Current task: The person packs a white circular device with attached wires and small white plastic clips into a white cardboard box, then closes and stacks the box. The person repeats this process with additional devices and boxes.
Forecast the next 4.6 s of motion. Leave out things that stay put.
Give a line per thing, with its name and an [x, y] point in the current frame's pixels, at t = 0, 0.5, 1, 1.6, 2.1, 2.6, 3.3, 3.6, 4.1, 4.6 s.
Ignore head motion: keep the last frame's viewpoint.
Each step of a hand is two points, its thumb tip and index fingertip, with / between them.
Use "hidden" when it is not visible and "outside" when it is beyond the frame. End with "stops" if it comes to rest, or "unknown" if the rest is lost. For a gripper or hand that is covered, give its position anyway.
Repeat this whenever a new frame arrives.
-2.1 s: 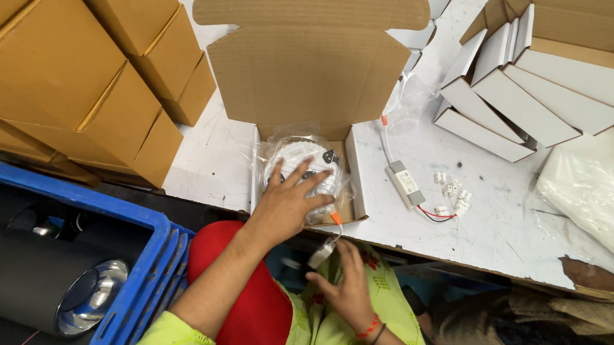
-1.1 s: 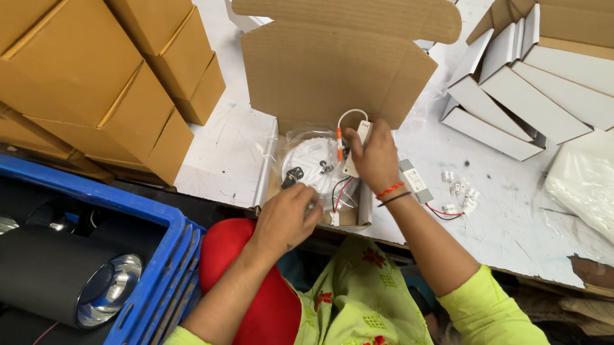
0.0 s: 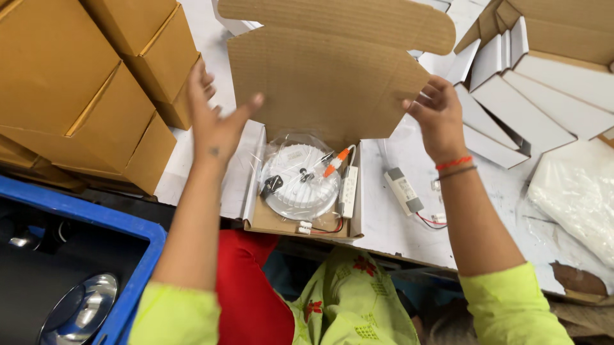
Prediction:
white cardboard box: [312, 153] [317, 153] [328, 216] [326, 180] [347, 191] [353, 197] [348, 184] [339, 193] [337, 197] [337, 186]
left hand: [259, 99]/[202, 62] [225, 100]/[262, 79] [301, 198]/[294, 168] [319, 240]/[315, 167] [360, 187]/[359, 161] [361, 197]/[359, 172] [346, 220]/[356, 183] [332, 263]/[348, 212] [279, 245]/[267, 211] [279, 221]/[256, 221]
right hand: [406, 103]/[419, 78] [421, 103]/[379, 77] [345, 191]/[330, 168] [352, 130]/[342, 125] [466, 196]/[450, 195] [324, 189]/[325, 174] [389, 267]/[401, 254] [390, 256]/[397, 210] [396, 255]/[397, 223] [401, 221]/[401, 218]

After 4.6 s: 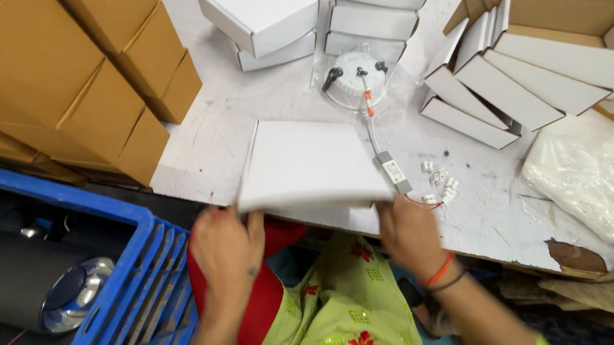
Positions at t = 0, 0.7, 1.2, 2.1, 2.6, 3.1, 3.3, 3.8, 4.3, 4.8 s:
white cardboard box: [312, 168] [307, 102] [309, 98] [301, 68] [294, 66] [284, 34] [284, 41] [290, 54] [302, 52] [306, 33]
left hand: [259, 206]/[239, 207] [242, 80]/[241, 96] [247, 81]/[239, 102] [284, 115]/[258, 68] [284, 111]/[256, 72] [272, 109]/[248, 69] [271, 108]/[249, 70] [274, 111]/[254, 86] [285, 105]/[259, 78] [283, 104]/[269, 79]
right hand: [379, 201]/[380, 198] [378, 73]/[398, 102] [378, 81]/[404, 110] [351, 118]/[364, 72] [352, 105]/[367, 81] [283, 114]/[257, 82] [275, 120]/[258, 91] [348, 83]/[351, 60] [351, 97]/[339, 41] [347, 86]/[358, 57]

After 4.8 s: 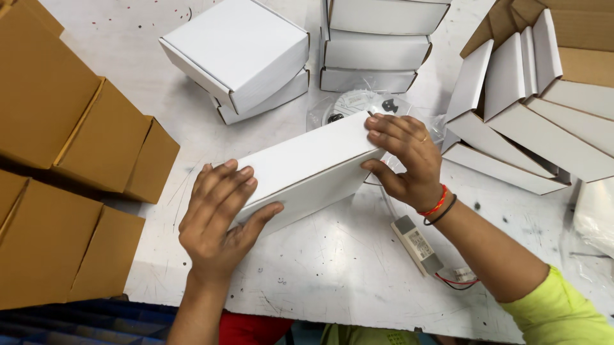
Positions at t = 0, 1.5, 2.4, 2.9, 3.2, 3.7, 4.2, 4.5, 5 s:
white cardboard box: [305, 174] [204, 2] [228, 9] [263, 89] stops
closed white cardboard box: [236, 53] [236, 53] [246, 82] [260, 85] stops
left hand: [280, 203]/[258, 181] [261, 162]/[224, 146] [216, 89]/[187, 83] [265, 179]/[257, 175] [312, 222]/[305, 214] [382, 258]/[375, 245] [381, 262]/[376, 253] [408, 314]/[389, 262] [295, 338]/[280, 272]
right hand: [358, 165]/[369, 134] [239, 68]/[247, 6] [287, 49]/[295, 56] [533, 233]/[536, 209] outside outside outside outside outside

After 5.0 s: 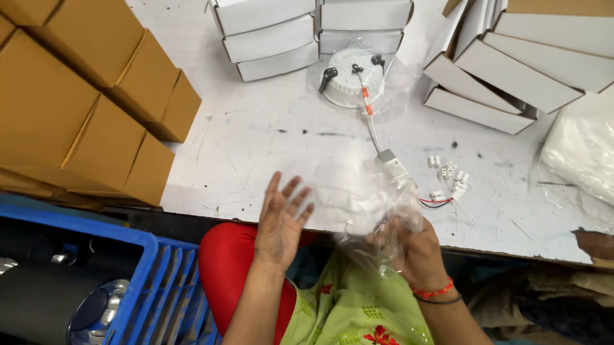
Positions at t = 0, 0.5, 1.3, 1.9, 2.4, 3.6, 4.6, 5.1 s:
white cardboard box: [561, 14] [561, 14] [561, 14] [561, 14] [563, 5] [289, 153] [318, 132] [318, 132]
clear plastic bag: [365, 211] [337, 199] [577, 255] [608, 178] outside outside outside outside
left hand: [283, 196]/[279, 173] [313, 204]/[277, 178] [393, 235]/[391, 205] [375, 202]/[372, 192] [561, 26]/outside [316, 189]/[308, 177] [610, 169]/outside [549, 209]/[557, 181]
right hand: [391, 230]/[388, 227] [385, 214]/[382, 204] [548, 257]/[563, 246] [590, 186]/[603, 171] [603, 188]/outside [598, 220]/outside [588, 196]/[607, 174] [593, 153]/outside

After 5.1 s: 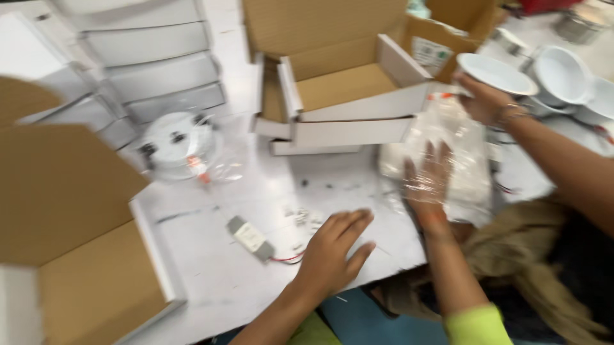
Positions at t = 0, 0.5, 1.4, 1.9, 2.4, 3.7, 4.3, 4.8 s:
bagged white round light with wired driver: [179, 145] [179, 145] [51, 252] [34, 317] [94, 292] [69, 324] [87, 307] [80, 307]
white cardboard box: [96, 273] [25, 297] outside outside outside outside outside outside
clear plastic bag: [434, 177] [403, 196] hidden hidden hidden hidden hidden hidden
left hand: [370, 247]/[368, 218] outside [111, 341]/outside outside [113, 312]/[89, 268] [87, 332]/[75, 320] [158, 281]/[142, 264] [171, 338]/[151, 265]
right hand: [409, 162]/[431, 143] [201, 203]/[229, 167] [154, 246]/[152, 245] [159, 299]/[163, 267] [255, 262]/[258, 245] [62, 271]/[80, 238] [159, 251]/[158, 247] [140, 203]/[143, 179]

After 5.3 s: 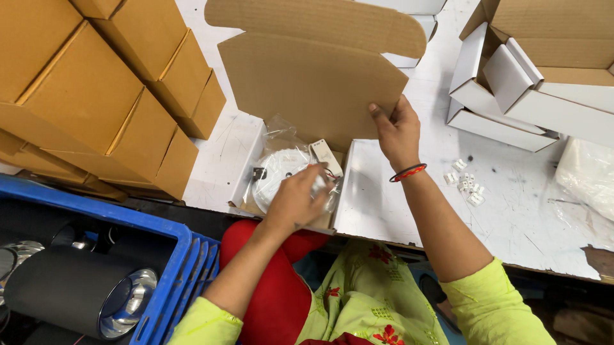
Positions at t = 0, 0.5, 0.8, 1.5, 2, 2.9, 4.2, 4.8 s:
bagged white round light with wired driver: [286, 178] [290, 174] [291, 175] [337, 195] stops
white cardboard box: [302, 144] [286, 143] [286, 144] [302, 148] [338, 161] [339, 197] [344, 212] [368, 215]
left hand: [331, 190]/[331, 173] [335, 166]/[330, 157] [340, 159]/[330, 159] [256, 100]/[235, 82] [266, 120]/[286, 99] [330, 179]/[321, 151] [377, 168]/[371, 156] [385, 177]/[381, 159]
right hand: [372, 105]/[375, 94] [363, 115]/[348, 99] [386, 98]/[344, 97] [369, 96]/[351, 90] [395, 102]/[378, 93] [347, 176]/[349, 147] [380, 228]/[374, 210] [358, 165]/[358, 155]

